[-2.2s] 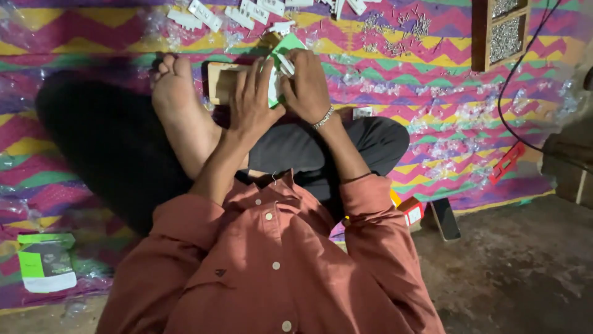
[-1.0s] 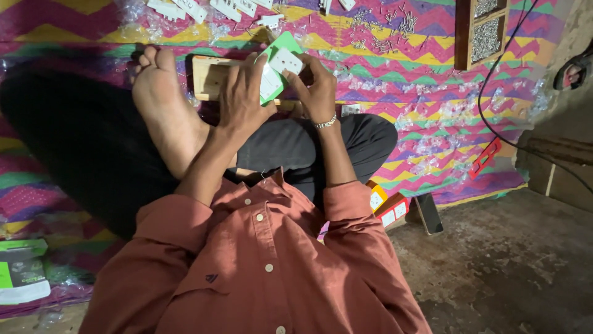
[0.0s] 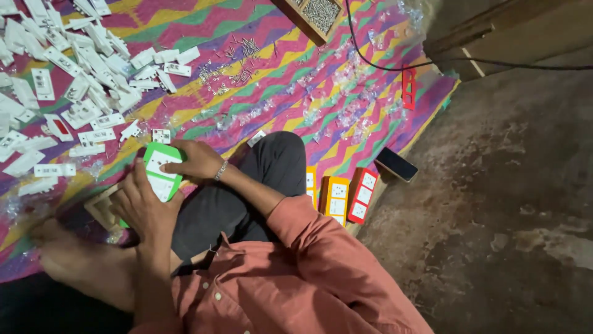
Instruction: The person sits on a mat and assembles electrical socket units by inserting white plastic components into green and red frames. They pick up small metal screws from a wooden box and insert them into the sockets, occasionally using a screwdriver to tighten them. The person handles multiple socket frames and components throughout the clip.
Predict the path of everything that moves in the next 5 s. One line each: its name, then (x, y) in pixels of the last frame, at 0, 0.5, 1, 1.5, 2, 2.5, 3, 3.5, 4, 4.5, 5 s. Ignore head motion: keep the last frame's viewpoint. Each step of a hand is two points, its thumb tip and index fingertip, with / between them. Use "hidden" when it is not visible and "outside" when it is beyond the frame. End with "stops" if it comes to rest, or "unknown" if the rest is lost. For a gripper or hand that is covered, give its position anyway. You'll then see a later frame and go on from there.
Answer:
green socket frame: (160, 173) (144, 164) (139, 159) (130, 157) (124, 161) (125, 163) (120, 172) (138, 188) (144, 195) (145, 186) (146, 178)
white socket module: (164, 163) (148, 152) (143, 145) (134, 144) (125, 148) (126, 150) (121, 159) (138, 176) (144, 183) (146, 174) (146, 167)
left hand: (177, 189)/(141, 166) (164, 175)/(126, 154) (158, 172)/(114, 149) (148, 170)/(124, 151) (142, 169)/(109, 155) (145, 178)/(110, 159) (140, 182)/(102, 163) (149, 196)/(117, 180) (158, 198)/(129, 187) (161, 193)/(129, 178) (160, 186)/(131, 173)
right hand: (161, 170)/(167, 154) (222, 49)/(230, 33) (218, 51)/(221, 49) (212, 43)/(217, 43) (218, 33)/(217, 35) (225, 36)/(224, 40) (213, 42)/(215, 45) (221, 75)/(225, 67) (237, 57)/(235, 61) (228, 56)/(227, 61) (232, 68)/(231, 65)

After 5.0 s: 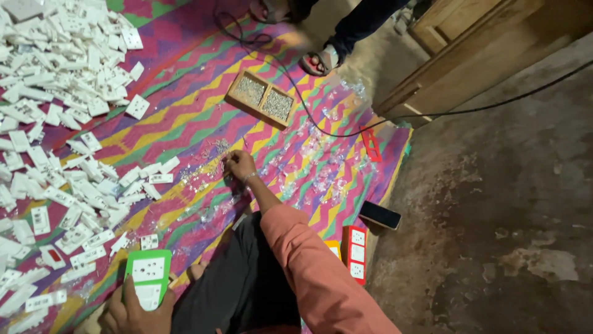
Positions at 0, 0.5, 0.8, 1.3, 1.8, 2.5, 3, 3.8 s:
green socket frame: (148, 282) (146, 276) (145, 276) (145, 289) (153, 284) (153, 271) (154, 274) (174, 280)
white socket module: (148, 269) (147, 263) (146, 263) (146, 275) (154, 271) (153, 259) (155, 261) (178, 268)
left hand: (164, 287)/(133, 280) (161, 287)/(132, 276) (164, 287)/(131, 277) (164, 295)/(129, 287) (173, 291)/(138, 284) (177, 276)/(137, 272) (176, 280)/(140, 277) (189, 296)/(159, 269)
right hand: (222, 156)/(221, 154) (215, 155)/(219, 155) (210, 158)/(219, 160) (270, 111)/(267, 114) (225, 152)/(227, 142) (201, 185)/(204, 181) (200, 183)/(202, 180) (204, 180)/(197, 173)

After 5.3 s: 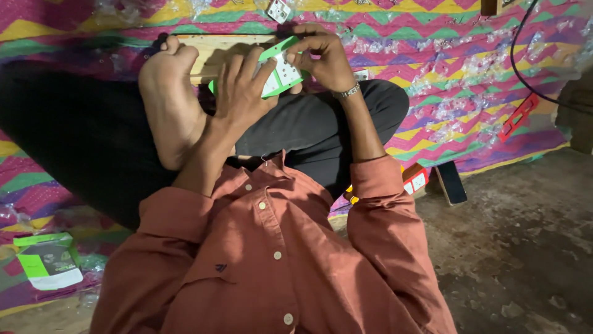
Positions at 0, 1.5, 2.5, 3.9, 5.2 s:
green socket frame: (267, 72) (228, 56) (245, 55) (250, 50) (249, 46)
white socket module: (286, 69) (223, 20) (246, 24) (255, 18) (252, 15)
left hand: (272, 95)/(273, 62) (227, 69)/(244, 40) (236, 63)/(270, 48) (245, 58)/(268, 48) (241, 55)/(269, 48)
right hand: (290, 60)/(290, 52) outside (272, 28)/(269, 29) (276, 26)/(277, 21) (274, 23)/(273, 15)

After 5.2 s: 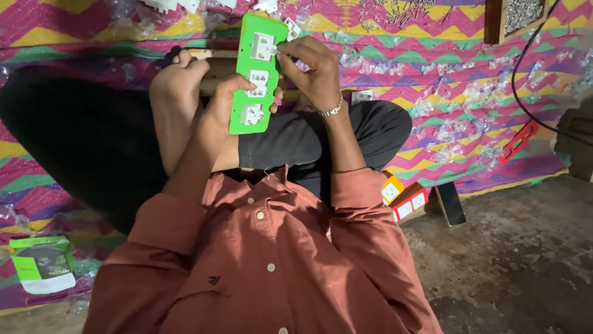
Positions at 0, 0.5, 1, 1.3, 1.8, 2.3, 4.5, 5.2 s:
green socket frame: (258, 74) (255, 75) (248, 69) (244, 69) (245, 69) (236, 76) (265, 82) (268, 79)
white socket module: (262, 47) (261, 47) (249, 39) (244, 35) (244, 37) (238, 43) (280, 72) (286, 70)
left hand: (249, 83)/(276, 77) (247, 82)/(274, 76) (238, 75)/(269, 63) (237, 74)/(266, 63) (236, 73)/(268, 63) (228, 80)/(261, 67) (272, 105)/(275, 82) (278, 103)/(281, 80)
right hand: (282, 56)/(282, 49) (278, 57)/(280, 51) (276, 68)/(274, 53) (274, 67)/(270, 50) (284, 63)/(269, 46) (269, 70)/(256, 33) outside (304, 87)/(305, 81)

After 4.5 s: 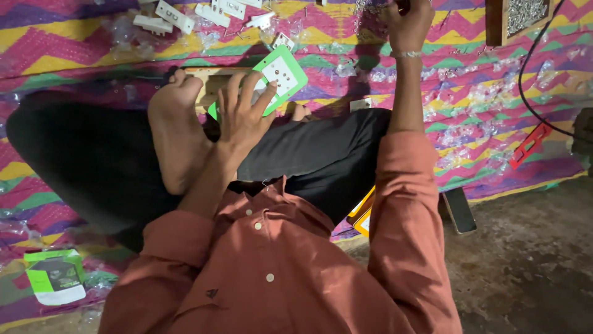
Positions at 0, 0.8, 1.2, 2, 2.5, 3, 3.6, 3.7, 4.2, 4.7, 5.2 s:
green socket frame: (264, 85) (267, 82) (266, 83) (233, 64) (265, 81) (269, 83) (270, 83) (269, 84) (273, 89) (273, 87) (267, 94)
white socket module: (279, 75) (285, 72) (288, 72) (233, 48) (272, 55) hidden hidden hidden (287, 65) (286, 65) hidden
left hand: (272, 108)/(274, 85) (279, 106)/(279, 83) (279, 106)/(281, 82) (246, 82)/(227, 47) (265, 89)/(265, 52) (271, 91)/(271, 50) (273, 93)/(270, 51) (274, 94)/(270, 51) (276, 96)/(277, 55) (275, 95)/(274, 53) (261, 72)/(276, 64)
right hand: outside (303, 89)/(304, 83) (295, 87)/(302, 73) unknown

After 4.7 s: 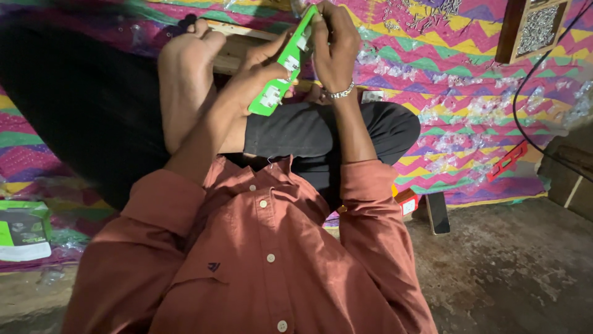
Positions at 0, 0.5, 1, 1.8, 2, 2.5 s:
green socket frame: (284, 63) (277, 69) (279, 73) (280, 38) (253, 48) (249, 50)
white socket module: (303, 42) hidden hidden (305, 27) (285, 55) (278, 54)
left hand: (287, 72)/(292, 26) (276, 44)/(290, 39) (274, 44)/(290, 39) (272, 58)/(291, 8) (249, 69)/(292, 20) (215, 40)/(232, 19)
right hand: (312, 24)/(316, 4) (302, 23)/(308, 13) (297, 26)/(304, 23) (362, 11)/(342, 13) (361, 11)/(343, 17) (286, 87)/(287, 25)

